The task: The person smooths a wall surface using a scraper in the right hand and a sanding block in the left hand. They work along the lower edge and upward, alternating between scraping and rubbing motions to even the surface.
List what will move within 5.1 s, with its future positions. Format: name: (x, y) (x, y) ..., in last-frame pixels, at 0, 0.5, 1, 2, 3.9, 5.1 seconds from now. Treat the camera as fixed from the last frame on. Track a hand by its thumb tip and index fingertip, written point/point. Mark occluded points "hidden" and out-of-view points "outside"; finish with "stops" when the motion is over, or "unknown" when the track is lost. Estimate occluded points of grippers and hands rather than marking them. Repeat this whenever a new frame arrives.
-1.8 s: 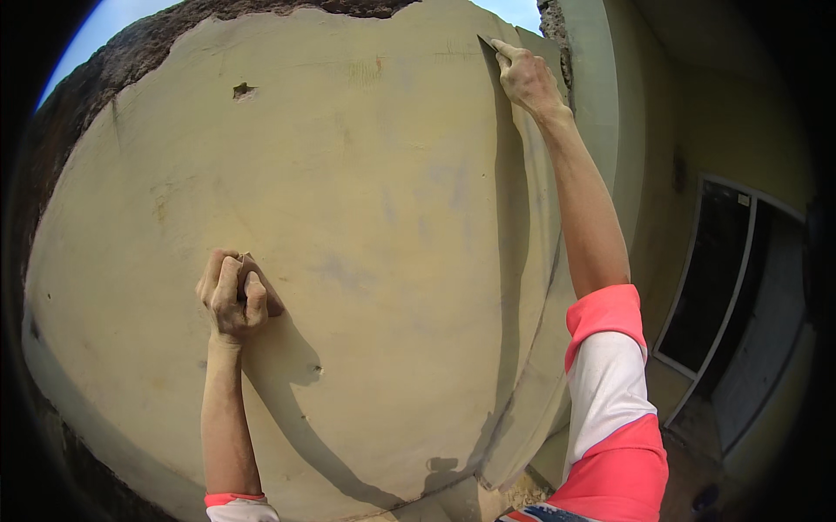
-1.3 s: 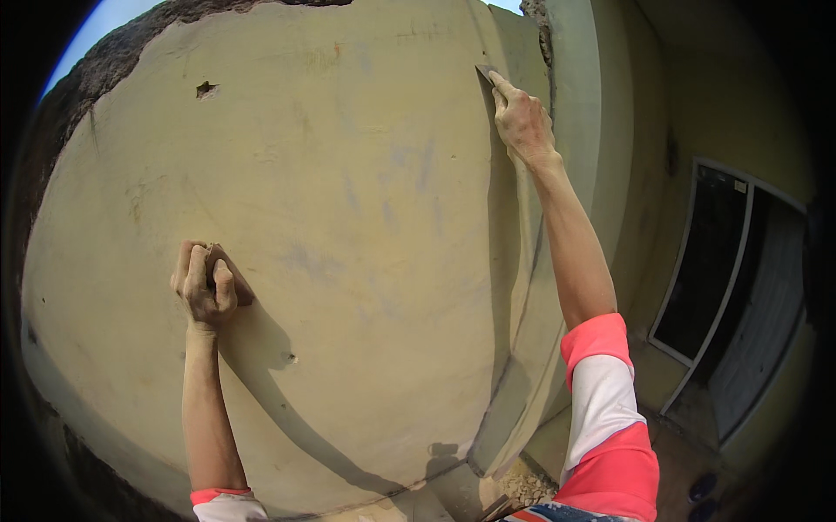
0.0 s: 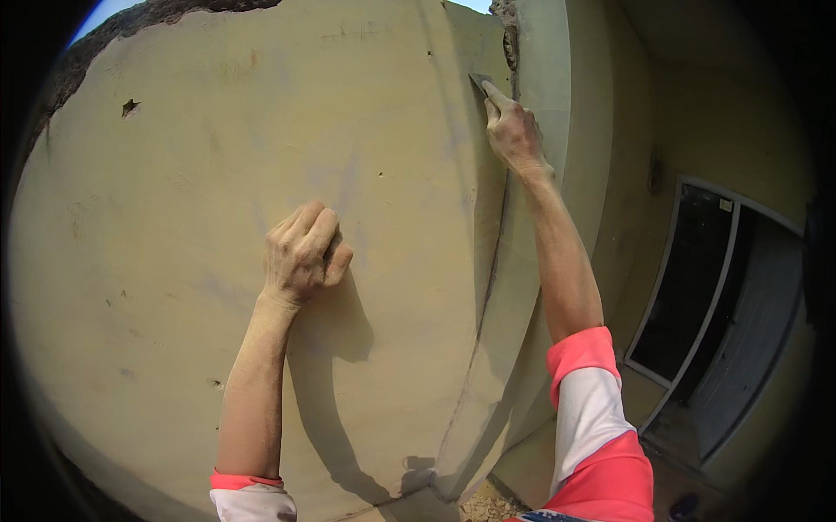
metal scraper with orange handle: (482, 86) (502, 86) (515, 103) (475, 228) (417, 255) (479, 274)
brown sanding block: (329, 251) (341, 251) (353, 257) (341, 245) (368, 259) (352, 250)
left hand: (344, 239)/(327, 241) (354, 240)/(335, 238) (356, 246)/(342, 242) (343, 236)/(336, 236) (366, 246)/(356, 250) (358, 240)/(348, 246)
right hand: (491, 100)/(489, 87) (506, 103)/(506, 88) (516, 114)/(518, 101) (481, 243)/(483, 223) (417, 280)/(420, 255) (476, 292)/(481, 272)

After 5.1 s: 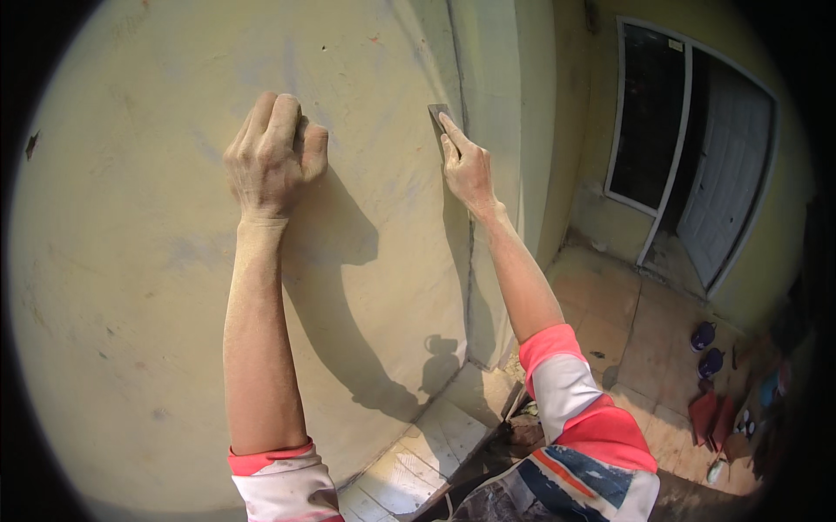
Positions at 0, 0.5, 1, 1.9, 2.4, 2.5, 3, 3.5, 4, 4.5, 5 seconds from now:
metal scraper with orange handle: (441, 123) (430, 108) (432, 38) (432, 80) (427, 40) outside outside outside (431, 27) (437, 57) (455, 159)
brown sanding block: (300, 133) (284, 134) (274, 138) (288, 139) (302, 145) (303, 140) (319, 140) (313, 142) (311, 136) (311, 138) (293, 123)
left hand: (304, 119)/(295, 130) (288, 132)/(281, 136) (282, 132)/(271, 132) (291, 134)/(284, 138) (308, 132)/(294, 136) (304, 127)/(292, 131) (316, 132)/(303, 130) (306, 133)/(303, 132) (306, 128)/(295, 128) (308, 125)/(301, 132) (297, 116)/(284, 117)
right hand: (445, 142)/(442, 121) (440, 130)/(434, 108) (435, 52)/(434, 36) (440, 95)/(434, 77) (435, 53)/(429, 36) outside (448, 9)/outside (447, 7)/outside (438, 40)/(432, 22) (445, 75)/(441, 55) (456, 176)/(454, 151)

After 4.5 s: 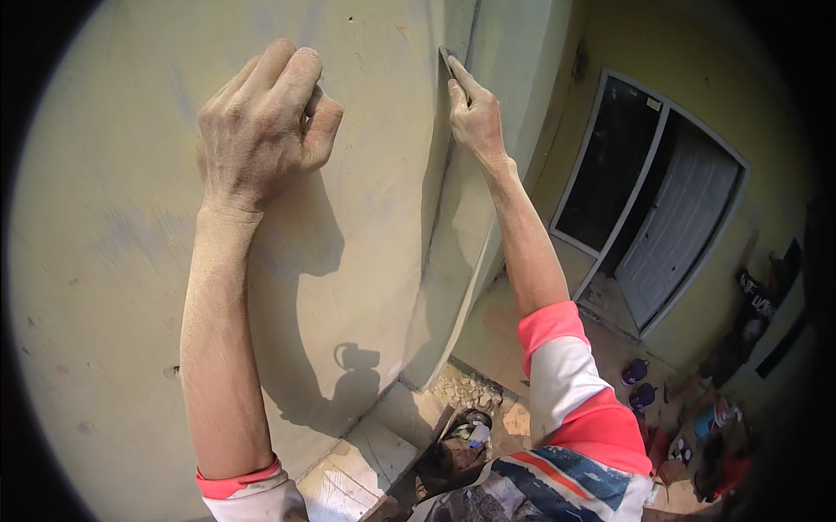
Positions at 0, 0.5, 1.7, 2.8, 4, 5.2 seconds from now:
metal scraper with orange handle: (448, 63) (434, 172) (429, 218) (412, 247) (405, 232) (400, 229)
brown sanding block: (311, 108) (294, 85) (270, 92) (291, 95) (265, 93) (262, 101)
left hand: (311, 92)/(301, 97) (301, 78)/(285, 75) (288, 77)/(273, 58) (300, 86)/(291, 95) (277, 91)/(270, 95) (272, 90)/(267, 87)
right hand: (451, 84)/(452, 62) (431, 189)/(435, 163) (424, 241)/(429, 217) (421, 213)/(429, 203) (410, 219)/(417, 210) (410, 214)/(418, 208)

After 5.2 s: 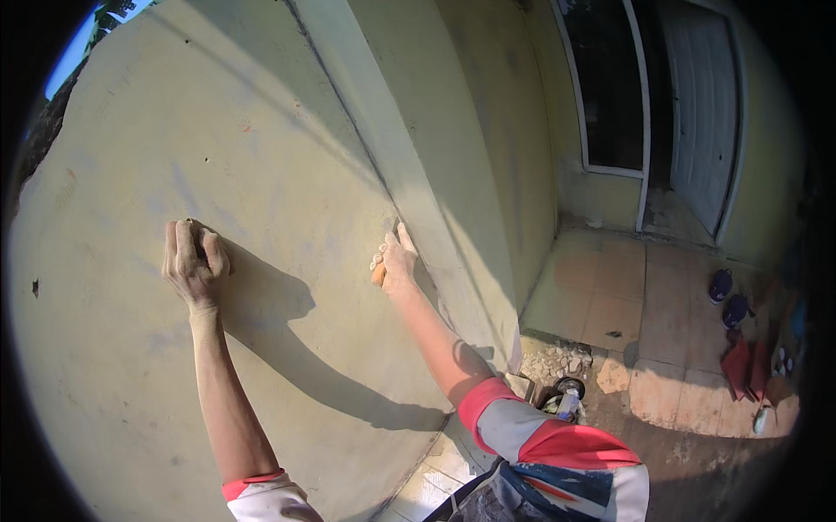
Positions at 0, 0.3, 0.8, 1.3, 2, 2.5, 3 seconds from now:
metal scraper with orange handle: (385, 251) (380, 278) (387, 295) (402, 297) (414, 321) (425, 322) (421, 327)
brown sanding block: (200, 240) (198, 247) (199, 248) (190, 241) (180, 247) (178, 239) (182, 231)
left hand: (201, 230)/(197, 230) (203, 228)/(193, 235) (203, 228)/(195, 233) (193, 230)/(189, 232) (180, 233)/(173, 237) (181, 224)/(177, 228) (191, 217)/(187, 218)
right hand: (385, 236)/(397, 224) (376, 263)/(386, 248) (387, 271)/(398, 258) (400, 277)/(412, 264) (412, 299)/(421, 285) (424, 299)/(432, 289) (420, 301)/(428, 289)

